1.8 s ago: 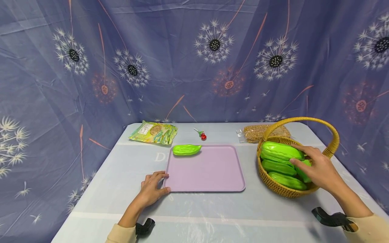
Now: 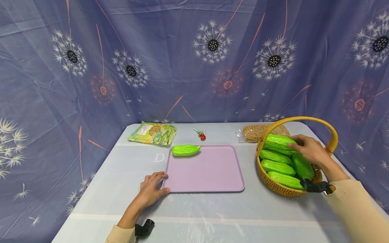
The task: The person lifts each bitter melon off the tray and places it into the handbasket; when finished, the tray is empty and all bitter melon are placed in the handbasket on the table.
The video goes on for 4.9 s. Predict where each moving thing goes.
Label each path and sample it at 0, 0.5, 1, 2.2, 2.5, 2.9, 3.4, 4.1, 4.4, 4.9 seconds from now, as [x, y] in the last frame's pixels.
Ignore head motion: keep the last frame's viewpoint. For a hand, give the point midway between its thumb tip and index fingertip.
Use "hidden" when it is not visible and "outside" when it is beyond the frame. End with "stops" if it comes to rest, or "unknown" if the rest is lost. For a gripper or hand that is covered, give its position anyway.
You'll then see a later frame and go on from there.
right hand: [291, 141] [289, 142] [290, 143] [289, 144] [290, 144] [285, 147] [268, 152] [230, 155] [218, 155] [202, 154]

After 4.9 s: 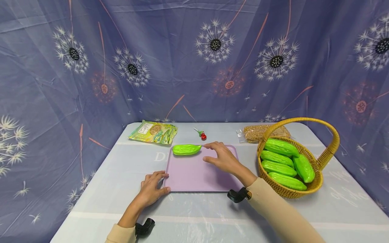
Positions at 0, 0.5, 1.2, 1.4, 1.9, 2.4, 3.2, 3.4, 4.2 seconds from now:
green bitter melon: [186, 150] [186, 150] [186, 150] [187, 150] [187, 150] [186, 150] [189, 146] [191, 146] [208, 145]
right hand: [204, 153] [196, 152] [193, 148] [192, 148] [189, 149] [188, 150] [192, 147] [194, 147] [212, 147]

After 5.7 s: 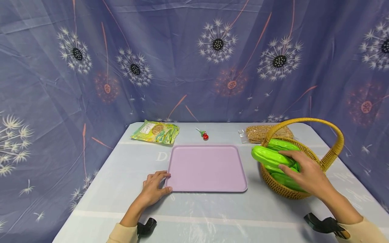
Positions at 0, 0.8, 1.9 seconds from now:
green bitter melon: [273, 159] [288, 159] [285, 158]
right hand: [281, 161] [298, 161] [295, 157]

